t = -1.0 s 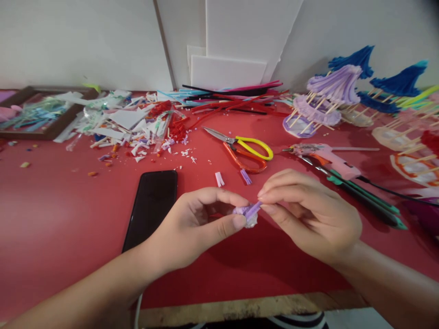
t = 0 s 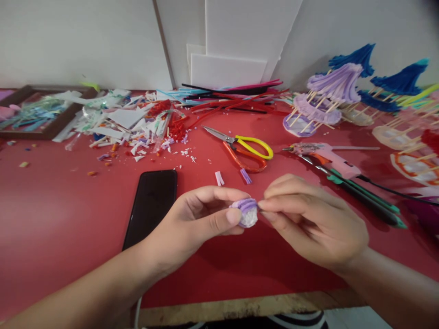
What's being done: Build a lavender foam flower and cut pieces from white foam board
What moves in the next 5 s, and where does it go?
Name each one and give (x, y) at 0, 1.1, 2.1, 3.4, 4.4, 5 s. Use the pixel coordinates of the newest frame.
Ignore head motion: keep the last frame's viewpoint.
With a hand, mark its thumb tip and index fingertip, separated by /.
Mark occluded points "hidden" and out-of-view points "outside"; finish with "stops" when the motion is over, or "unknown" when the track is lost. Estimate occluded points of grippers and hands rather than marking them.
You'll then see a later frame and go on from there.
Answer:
lavender and white craft flower: (245, 213) (252, 235) (256, 253) (254, 248) (251, 254) (248, 225)
short purple strip: (248, 206) (253, 223) (257, 241) (253, 232) (251, 239) (249, 212)
left hand: (244, 215)/(249, 200) (246, 229)/(255, 216) (253, 243)/(263, 236) (252, 238)/(261, 232) (251, 242)/(259, 236) (242, 218)/(253, 209)
right hand: (267, 209)/(257, 210) (272, 233)/(265, 232) (272, 259)/(266, 250) (270, 242)/(259, 241) (266, 252)/(260, 250) (265, 217)/(258, 211)

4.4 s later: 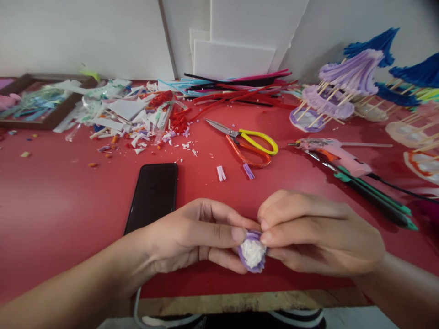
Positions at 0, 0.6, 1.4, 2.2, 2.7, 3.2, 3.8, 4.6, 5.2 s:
lavender and white craft flower: (252, 251) (250, 221) (244, 212) (229, 193) (229, 190) (226, 187) (221, 178) (218, 173) (213, 166)
short purple strip: (253, 236) (251, 208) (247, 208) hidden hidden hidden hidden hidden hidden
left hand: (253, 239)/(262, 233) (243, 214)/(255, 205) (242, 206)/(253, 193) (221, 188)/(229, 175) (219, 185)/(226, 174) (217, 184)/(224, 173) (212, 177)/(216, 164) (207, 174)/(210, 160) (202, 168)/(204, 157)
right hand: (268, 250)/(262, 248) (268, 214)/(261, 207) (303, 156)/(314, 175) (280, 157)/(287, 176) (274, 170)/(270, 175) (271, 171)/(277, 170) (277, 158)/(273, 174) (278, 156)/(286, 178) (253, 170)/(248, 175)

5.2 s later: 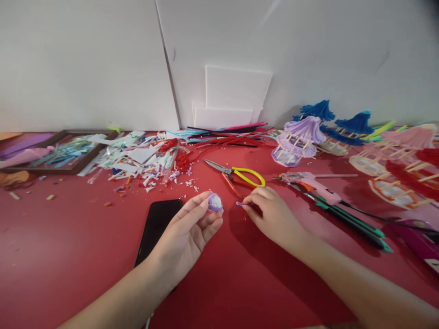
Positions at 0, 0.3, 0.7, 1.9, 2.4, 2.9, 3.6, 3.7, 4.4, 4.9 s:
lavender and white craft flower: (215, 203) (219, 207) (225, 212) (234, 224) (239, 230) (248, 247) (256, 272) (256, 273) (253, 258) (250, 255)
short purple strip: (240, 204) (243, 200) (243, 199) (245, 228) (247, 235) (252, 250) (257, 273) (258, 275) (254, 261) (250, 254)
left hand: (206, 204)/(208, 196) (213, 208)/(211, 199) (221, 214)/(217, 206) (235, 231)/(232, 219) (239, 243)/(238, 223) (245, 257)/(249, 241) (249, 276)/(253, 263) (252, 275)/(254, 263) (245, 262)/(245, 242) (242, 252)/(245, 240)
right hand: (248, 204)/(245, 208) (251, 202)/(247, 205) (253, 203)/(247, 203) (256, 227)/(251, 227) (255, 227)/(256, 229) (262, 253)/(254, 235) (260, 276)/(258, 257) (259, 276)/(260, 259) (260, 256)/(257, 247) (258, 254)/(255, 245)

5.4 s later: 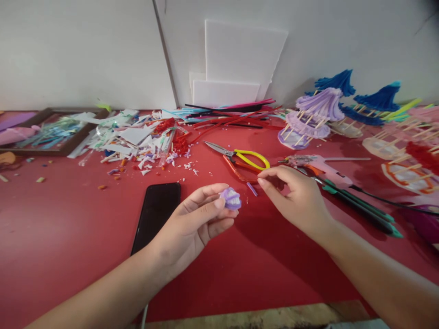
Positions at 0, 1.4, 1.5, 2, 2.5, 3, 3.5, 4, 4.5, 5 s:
lavender and white craft flower: (231, 199) (223, 190) (223, 190) (231, 197) (232, 199) (233, 200) (234, 201) (237, 205) (247, 219) (254, 239)
short pale lavender strip: hidden (233, 188) (233, 187) (237, 204) (237, 208) (244, 208) (241, 208) (246, 214) (250, 228) (255, 249)
left hand: (223, 198)/(223, 188) (213, 192)/(212, 183) (213, 192)/(212, 184) (228, 200)/(226, 192) (233, 205)/(227, 195) (233, 205)/(228, 196) (234, 208)/(229, 197) (236, 215)/(234, 200) (242, 227)/(244, 209) (248, 242)/(254, 223)
right hand: (263, 180)/(260, 180) (243, 196)/(229, 195) (248, 192)/(233, 191) (251, 204)/(242, 208) (255, 209)/(238, 214) (250, 211)/(246, 208) (256, 207)/(249, 214) (256, 213)/(257, 211) (256, 227)/(254, 209) (259, 246)/(260, 231)

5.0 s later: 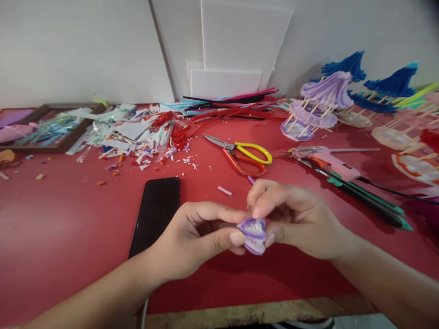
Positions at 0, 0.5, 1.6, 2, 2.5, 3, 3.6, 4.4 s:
lavender and white craft flower: (254, 235) (251, 229) (238, 203) (238, 207) (240, 210) (244, 224) (244, 224) (243, 220)
left hand: (247, 237)/(253, 218) (243, 232)/(250, 215) (236, 217)/(228, 187) (238, 222)/(232, 189) (238, 224)/(239, 191) (245, 225)/(243, 200) (246, 229)/(246, 202) (244, 218)/(243, 196)
right hand: (259, 241)/(259, 226) (259, 233)/(261, 237) (237, 193)/(227, 188) (240, 190)/(239, 193) (255, 208)/(245, 201) (260, 223)/(250, 219) (258, 222)/(250, 221) (260, 214)/(249, 212)

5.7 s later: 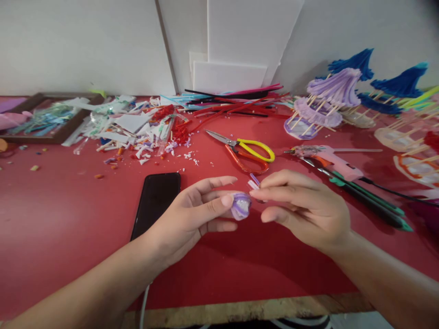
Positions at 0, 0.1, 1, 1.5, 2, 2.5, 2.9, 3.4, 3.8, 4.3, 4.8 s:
lavender and white craft flower: (240, 207) (239, 200) (239, 198) (238, 198) (236, 198) (244, 208) (253, 232) (249, 234) (245, 224) (245, 223) (239, 208)
short pale lavender strip: (253, 186) (253, 186) (246, 205) (244, 203) (247, 203) (250, 212) (257, 236) (249, 235) (246, 223) (246, 222) (240, 207)
left hand: (235, 197)/(235, 181) (233, 197)/(231, 178) (241, 207)/(230, 184) (238, 200)/(229, 183) (237, 198)/(225, 176) (241, 210)/(229, 179) (247, 230)/(241, 193) (246, 229)/(245, 192) (238, 215)/(243, 186) (239, 218)/(244, 187) (232, 202)/(233, 177)
right hand: (259, 207)/(251, 197) (265, 196)/(250, 193) (262, 208)/(249, 210) (263, 206)/(248, 208) (257, 203)/(253, 201) (255, 210)/(264, 208) (261, 242)/(254, 224) (252, 232)/(238, 226) (253, 233)/(243, 199) (252, 224)/(251, 214) (258, 206)/(252, 185)

